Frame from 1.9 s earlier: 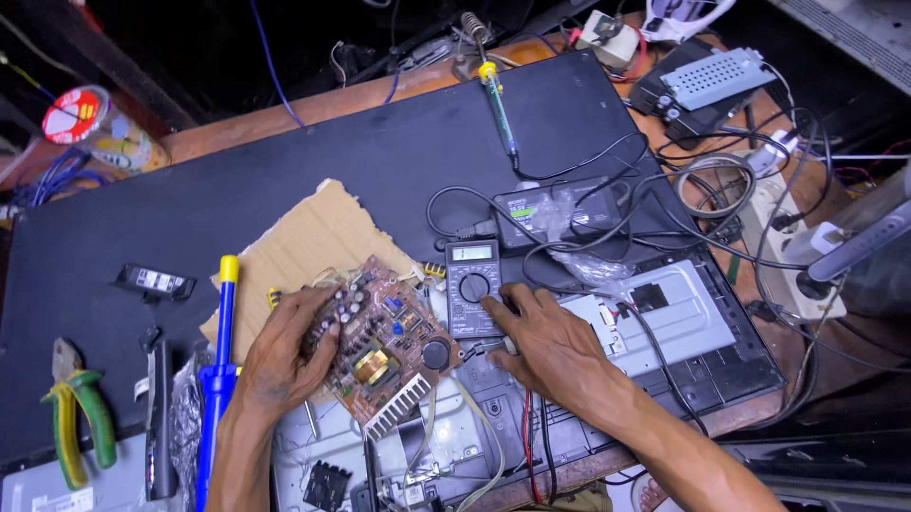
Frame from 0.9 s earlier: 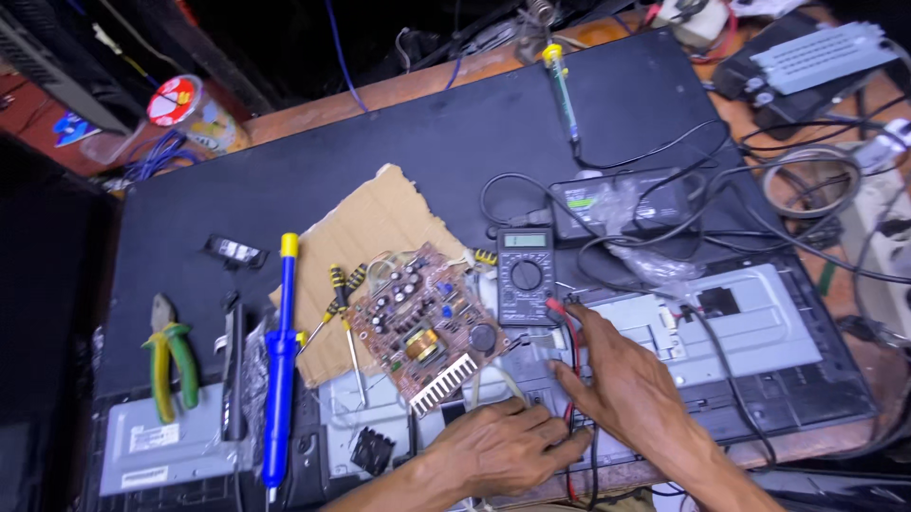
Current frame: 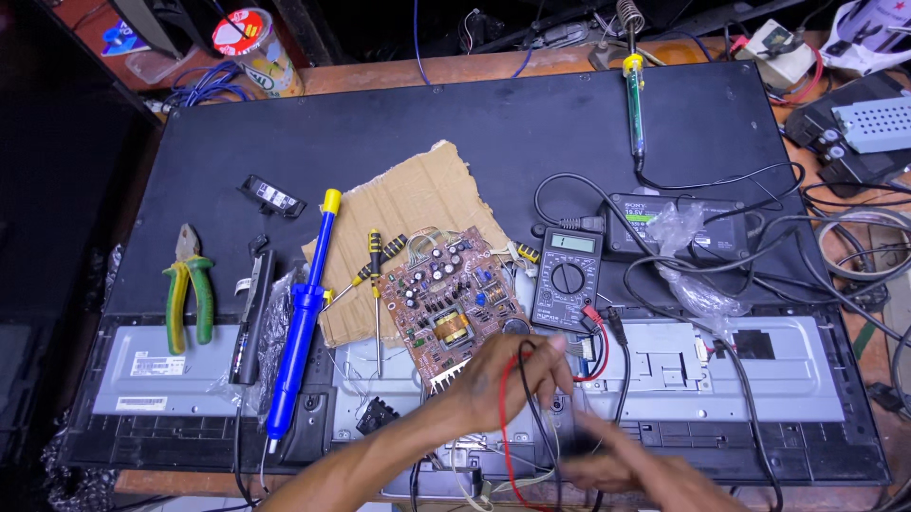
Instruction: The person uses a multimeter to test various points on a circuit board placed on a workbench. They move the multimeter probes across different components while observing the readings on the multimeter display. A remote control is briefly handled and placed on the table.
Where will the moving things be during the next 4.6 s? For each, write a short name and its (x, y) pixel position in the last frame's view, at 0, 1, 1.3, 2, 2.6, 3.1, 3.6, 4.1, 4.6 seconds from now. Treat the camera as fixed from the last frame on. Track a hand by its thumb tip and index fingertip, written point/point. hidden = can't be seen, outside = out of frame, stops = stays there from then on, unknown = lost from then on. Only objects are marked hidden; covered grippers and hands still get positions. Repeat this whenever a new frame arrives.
red multimeter probe: hidden (336, 466) (358, 428) (419, 305) (370, 314) (372, 320) (359, 320) (364, 323) (368, 323)
black multimeter probe: hidden (365, 457) (385, 356) (442, 324) (456, 349) (441, 350) (443, 350) (439, 353) (436, 355)
left hand: (562, 337)/(570, 395) (382, 472)/(423, 467) (378, 443)/(415, 425) (439, 325)/(433, 281) (407, 317)/(378, 317) (399, 319)/(394, 310) (389, 325)/(377, 313) (381, 329)/(383, 315) (380, 336)/(386, 318)
right hand: outside/(576, 411) (568, 311)/(511, 371) (452, 344)/(438, 278) (430, 321)/(415, 292) (431, 343)/(430, 337) (428, 346)/(423, 342) (425, 343)/(421, 341) (429, 348)/(417, 344) (425, 358)/(436, 357)

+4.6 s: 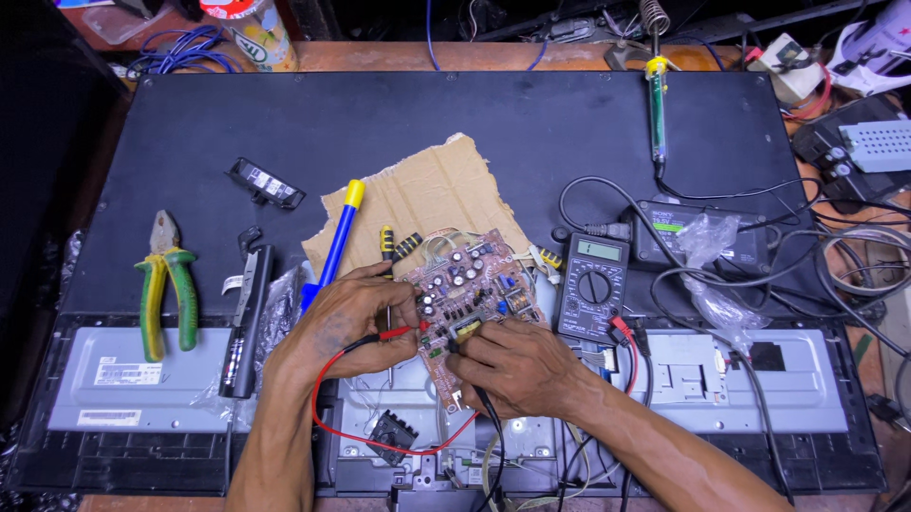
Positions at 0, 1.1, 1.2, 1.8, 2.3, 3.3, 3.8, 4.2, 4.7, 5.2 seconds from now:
red multimeter probe: (389, 334) (396, 334) (397, 333) (394, 335) (391, 335) (393, 341) (412, 375) (416, 375) (413, 371) (414, 367)
black multimeter probe: (468, 373) (483, 393) (482, 399) (465, 385) (464, 381) (489, 370) (486, 327) (477, 334) stops
left hand: (402, 348)/(409, 329) (405, 341)/(402, 334) (412, 339)/(402, 332) (404, 345)/(407, 338) (402, 344)/(405, 340) (404, 354)/(410, 342) (418, 373)/(417, 367) (431, 368)/(427, 361) (428, 362)/(427, 358) (427, 361)/(428, 359)
right hand: (458, 377)/(466, 374) (471, 382)/(469, 375) (470, 391)/(470, 384) (455, 383)/(447, 368) (457, 381)/(444, 366) (475, 364)/(452, 353) (473, 329)/(454, 313) (468, 336)/(450, 323) stops

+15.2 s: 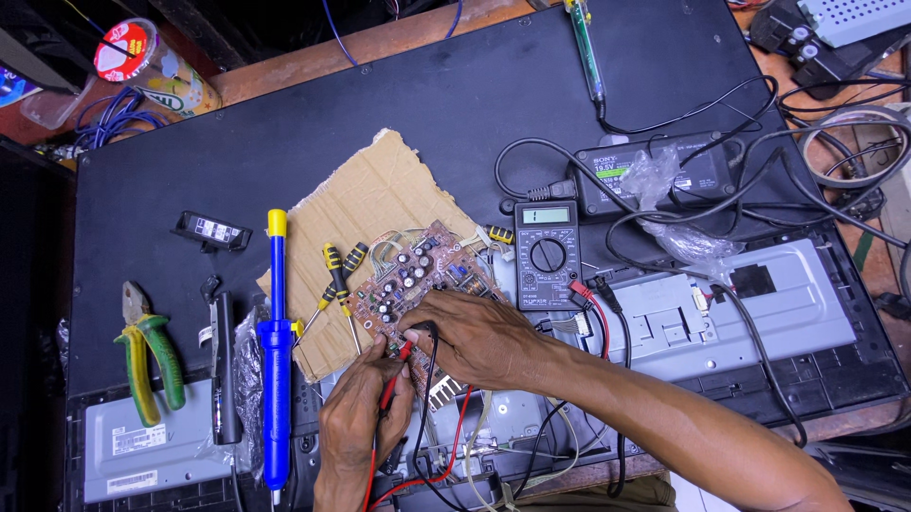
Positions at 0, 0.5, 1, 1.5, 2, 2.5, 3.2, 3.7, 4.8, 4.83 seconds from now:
black multimeter probe: (424, 327) (424, 325) (421, 322) (414, 322) (404, 315) (410, 306) stops

